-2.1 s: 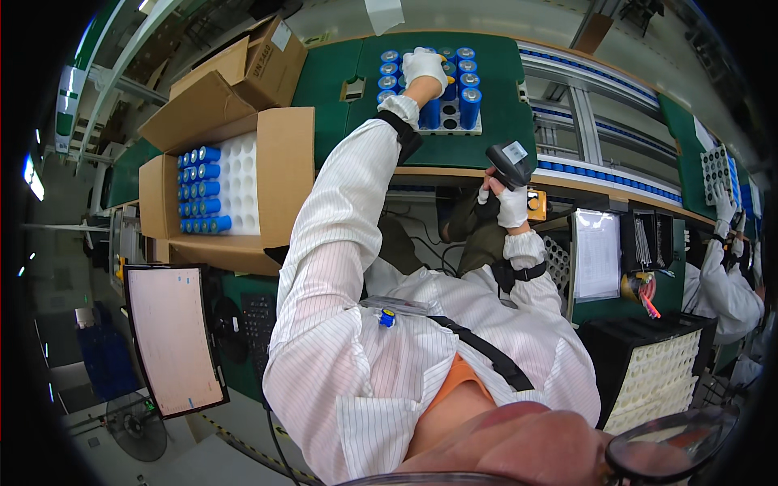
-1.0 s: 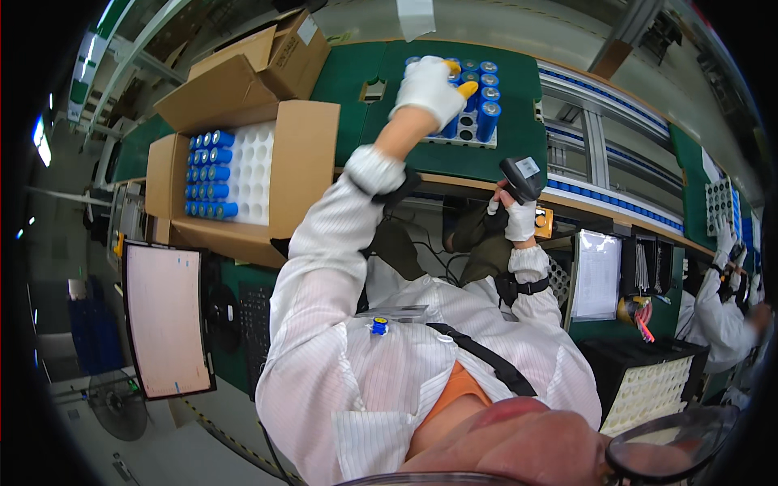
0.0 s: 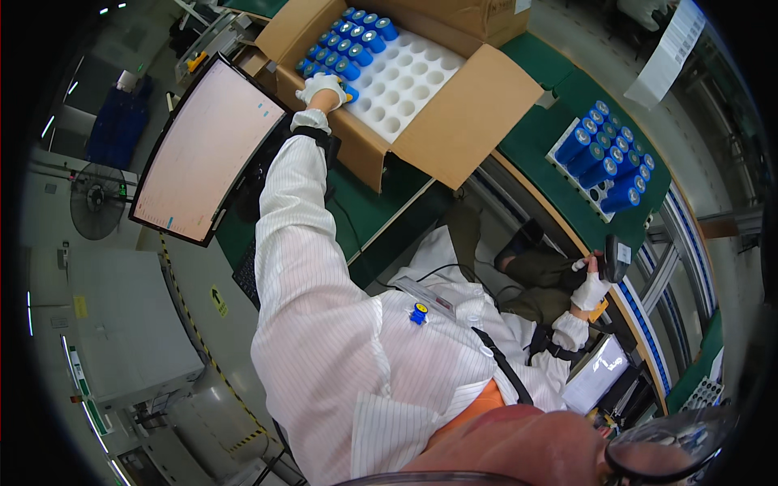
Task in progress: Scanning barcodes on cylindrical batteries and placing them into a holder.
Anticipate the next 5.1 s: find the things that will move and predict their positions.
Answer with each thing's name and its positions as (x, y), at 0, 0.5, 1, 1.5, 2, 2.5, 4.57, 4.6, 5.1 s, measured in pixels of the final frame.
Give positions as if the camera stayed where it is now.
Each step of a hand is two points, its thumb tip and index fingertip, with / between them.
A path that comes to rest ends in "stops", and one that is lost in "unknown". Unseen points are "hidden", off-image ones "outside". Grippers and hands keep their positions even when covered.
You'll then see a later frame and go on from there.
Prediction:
black handheld barcode scanner: (615, 259) (611, 257) (586, 233) (513, 206) (613, 248) (619, 267) (624, 267) (625, 267) (618, 252)
blue cylindrical battery: (348, 92) (330, 81) (374, 68) (473, 84) (610, 171) (592, 178) (599, 176) stops
left hand: (350, 95)/(336, 80) (311, 67)/(305, 68) (357, 38)/(365, 41) (483, 44)/(488, 67) (635, 152)/(628, 151) (619, 172)/(624, 149) (383, 33)/(371, 17) (383, 32)/(370, 16) (368, 14)/(377, 15)
right hand: (593, 255)/(597, 250) (588, 255)/(594, 248) (559, 240)/(567, 230) (505, 226)/(515, 206) (596, 246)/(595, 242) (600, 261)/(601, 257) (608, 261)/(608, 257) (608, 261)/(608, 257) (597, 247)/(598, 244)

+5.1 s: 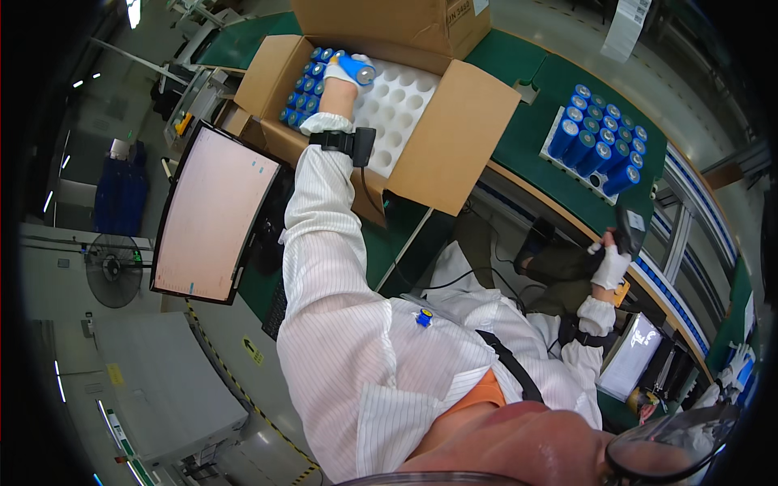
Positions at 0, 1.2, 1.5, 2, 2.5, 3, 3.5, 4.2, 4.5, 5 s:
black handheld barcode scanner: (628, 231) (631, 246) (630, 248) (631, 246) (631, 136) (601, 85) (598, 104) (592, 112) (594, 113) (592, 129)
blue cylindrical battery: (355, 69) (606, 155) (595, 164) (605, 166) hidden hidden hidden hidden hidden hidden
left hand: (335, 52)/(344, 50) (616, 170)/(622, 147) (601, 167)/(604, 148) (611, 172)/(608, 148) (438, 112)/(423, 97) (424, 137)/(413, 136) (427, 137)/(417, 135) (424, 137)/(414, 135) stops
right hand: (607, 232)/(608, 228) (613, 244)/(613, 239) (613, 246)/(612, 241) (613, 245)/(612, 241) (625, 140)/(647, 134) (592, 86)/(624, 79) (592, 106)/(616, 95) (589, 116)/(607, 103) (590, 116)/(608, 102) (591, 135)/(608, 116)

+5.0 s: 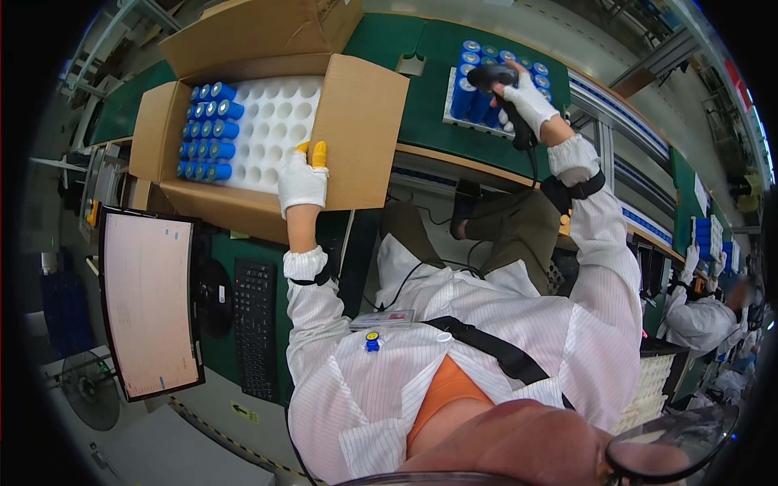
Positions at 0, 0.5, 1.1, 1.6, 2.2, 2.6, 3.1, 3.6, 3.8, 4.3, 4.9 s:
black handheld barcode scanner: (494, 80) (523, 49) (529, 70) (530, 76) (531, 97) (550, 80) (560, 65) (562, 86) (562, 82) (563, 95) (567, 124)
right hand: (495, 87)/(507, 63) (517, 54)/(539, 41) (526, 75)/(542, 60) (530, 81)/(543, 65) (531, 101)/(542, 80) (547, 85)/(563, 70) (553, 68)/(574, 60) (559, 89)/(575, 78) (558, 85)/(577, 76) (562, 98)/(572, 85) (564, 123)/(573, 104)

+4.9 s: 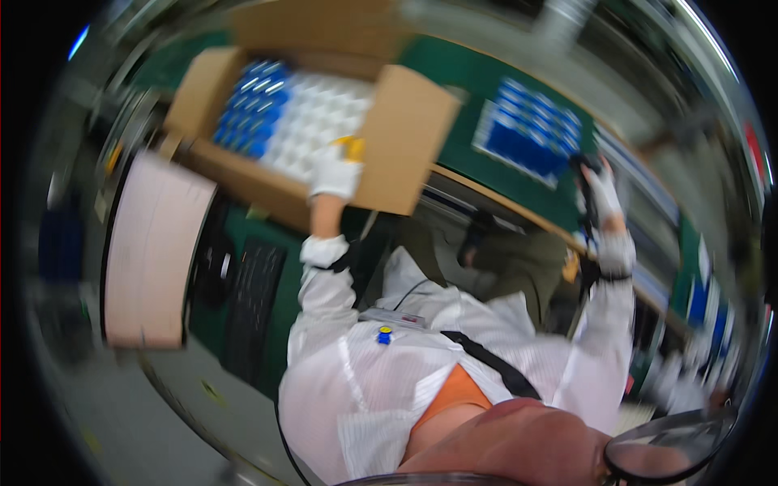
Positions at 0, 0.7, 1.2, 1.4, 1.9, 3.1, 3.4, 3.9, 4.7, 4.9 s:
black handheld barcode scanner: (586, 170) (461, 151) hidden hidden hidden hidden hidden hidden hidden hidden
white strip of barcode labels: (562, 22) (562, 22) (562, 22) (562, 22) (562, 22) (569, 0) (578, 1) stops
left hand: (354, 159)/(346, 150) (368, 137)/(361, 139) (364, 140)/(358, 140) (366, 144)/(357, 142) (353, 134)/(344, 135) (541, 18)/outside (561, 8)/outside (567, 8)/outside (568, 4)/outside (567, 6)/outside
right hand: (583, 168)/(595, 153) (464, 149)/(484, 116) (456, 132)/(452, 119) (454, 140)/(449, 131) (459, 145)/(451, 140) (559, 12)/(563, 9) (571, 10)/(574, 5) (580, 8)/(582, 2) (588, 12)/(594, 8) (588, 13)/(593, 8)

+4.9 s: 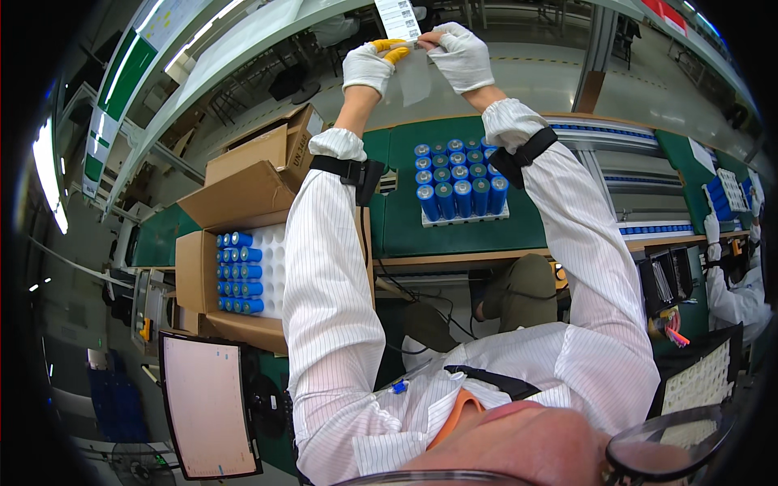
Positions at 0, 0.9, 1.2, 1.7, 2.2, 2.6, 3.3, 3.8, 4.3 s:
white strip of barcode labels: (404, 39) (393, 49) (436, 55) stops
small barcode label: (410, 45) (487, 118) (514, 150) (522, 185) (528, 211) (528, 211) (512, 223) (515, 224) (520, 181)
left hand: (406, 50)/(401, 44) (370, 50)/(372, 43) (464, 133)/(466, 107) (540, 201)/(543, 175) (521, 199)/(526, 189) (508, 216)/(515, 201) (489, 223)/(498, 214) (483, 230)/(489, 218) (426, 240)/(417, 229)
right hand: (421, 45)/(421, 35) (457, 93)/(467, 90) (521, 150)/(527, 149) (561, 196)/(566, 193) (556, 215)/(560, 209) (546, 234)/(544, 231) (525, 238)/(525, 235) (525, 233)/(528, 232) (525, 193)/(522, 191)

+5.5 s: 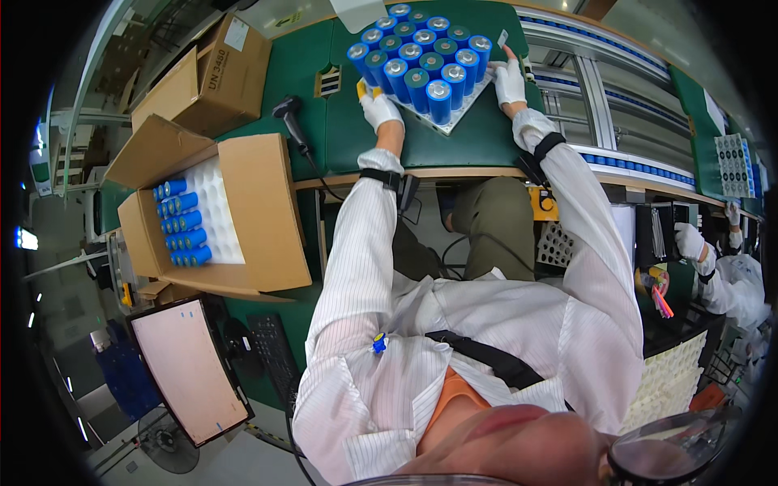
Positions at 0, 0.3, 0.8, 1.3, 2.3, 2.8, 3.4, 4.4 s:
blue cylindrical battery: (399, 80) (395, 55) hidden hidden (388, 50) stops
blue cylindrical battery: (418, 90) (403, 70) (392, 65) stops
white holder with blue batteries: (423, 68) (430, 71) (413, 100) stops
small barcode label: (502, 39) (516, 68) (483, 102) (432, 107) stops
left hand: (378, 93)/(364, 82) (377, 64)/(378, 54) (382, 109)/(376, 100) (409, 123)/(388, 99) (431, 107)/(386, 84) (431, 107)/(389, 84) (430, 111)/(388, 83) (413, 124)/(381, 91)
right hand: (498, 67)/(503, 45) (505, 102)/(515, 77) (488, 118)/(486, 107) (437, 112)/(438, 110) (435, 112)/(435, 110) (434, 112)/(434, 110) (425, 112)/(433, 112) (422, 110)/(435, 112)

